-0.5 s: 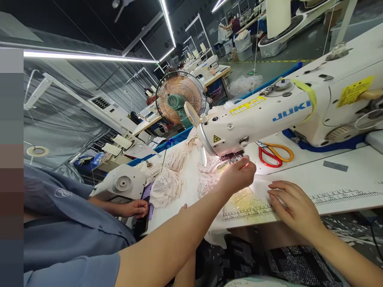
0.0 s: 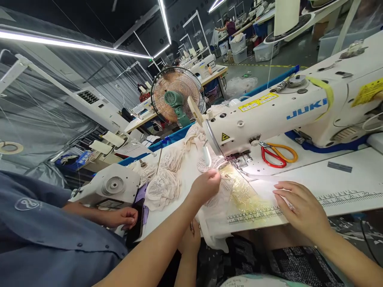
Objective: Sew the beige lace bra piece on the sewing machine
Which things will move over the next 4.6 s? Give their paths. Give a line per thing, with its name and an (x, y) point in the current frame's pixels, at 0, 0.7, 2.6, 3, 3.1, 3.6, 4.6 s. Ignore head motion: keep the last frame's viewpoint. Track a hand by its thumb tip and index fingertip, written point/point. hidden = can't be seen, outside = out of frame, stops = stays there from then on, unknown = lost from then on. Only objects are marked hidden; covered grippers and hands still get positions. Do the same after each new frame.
left hand: (227, 189)/(231, 190) (187, 203)/(189, 207) (228, 170)/(237, 181) (211, 197)/(214, 198) (202, 207)/(205, 205) (222, 183)/(227, 180) (208, 219)/(216, 216)
right hand: (278, 196)/(274, 195) (272, 197)/(271, 196) (272, 195)/(267, 193) (272, 195)/(268, 194) (272, 196)/(268, 195) (279, 200)/(275, 198) (188, 124)/(185, 105)

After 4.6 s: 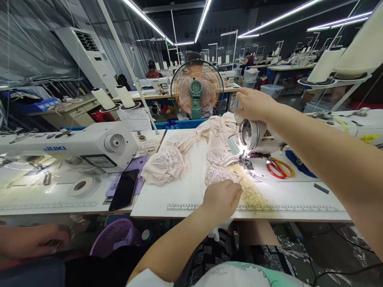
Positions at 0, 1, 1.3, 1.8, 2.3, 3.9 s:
round hinged sewing machine cover: (239, 108) hidden hidden (241, 107) (241, 107) (243, 135)
left hand: (239, 190)/(239, 192) (247, 221)/(247, 221) unknown

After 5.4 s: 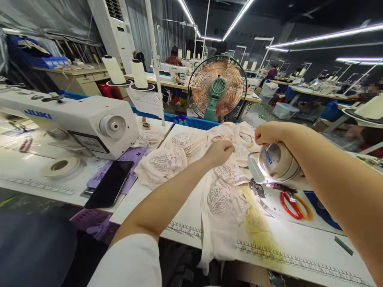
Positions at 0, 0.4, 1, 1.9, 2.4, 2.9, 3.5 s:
white sewing thread: (245, 145) (267, 162) (243, 170) (245, 177) (252, 183) (252, 184) (268, 230)
left hand: (231, 148)/(234, 153) (269, 188)/(270, 186) (226, 193)/(232, 193) (242, 182)/(243, 185) (252, 167)/(252, 169) (245, 189)/(247, 187) (273, 266)/(268, 258)
right hand: (253, 139)/(258, 141) (259, 150)/(256, 149) unknown

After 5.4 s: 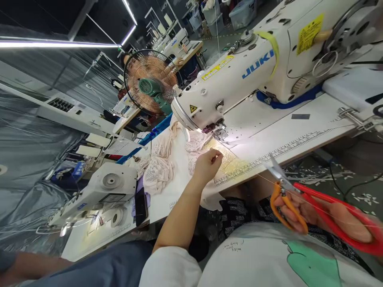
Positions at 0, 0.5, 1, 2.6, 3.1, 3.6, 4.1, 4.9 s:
red and orange scissors: (297, 198) (266, 191) (266, 196) hidden (252, 122) stops
white sewing thread: (225, 155) (227, 153) (224, 152) (214, 157) (209, 149) (210, 149) (211, 145) (209, 137)
left hand: (220, 157)/(221, 160) (222, 156)/(225, 160) (220, 154)/(222, 157) (215, 161)/(214, 163) (207, 146)/(208, 150) (214, 154)/(215, 154) (212, 154)/(213, 151) (206, 140)/(206, 141)
right hand: (327, 193)/(278, 201) (268, 177)/(253, 204) (269, 178)/(256, 208) unknown

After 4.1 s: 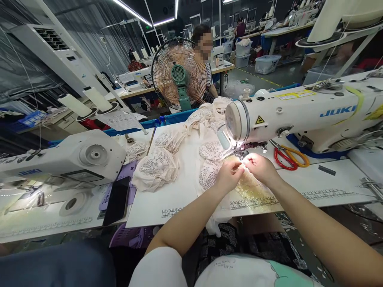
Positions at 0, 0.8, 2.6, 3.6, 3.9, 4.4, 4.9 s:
white sewing thread: (242, 161) (234, 152) (235, 156) (237, 153) stops
left hand: (242, 171)/(242, 168) (230, 153)/(230, 154) (228, 153)/(228, 157) (233, 148)/(231, 148) (234, 152)/(231, 154) (235, 154)/(233, 155) unknown
right hand: (244, 163)/(247, 166) (238, 156)/(238, 162) unknown

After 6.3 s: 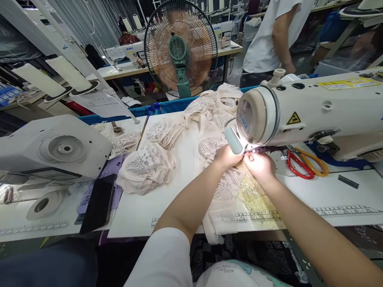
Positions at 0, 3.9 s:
left hand: (242, 155)/(240, 155) (233, 146)/(232, 146)
right hand: (248, 157)/(251, 166) (286, 179)/(286, 176)

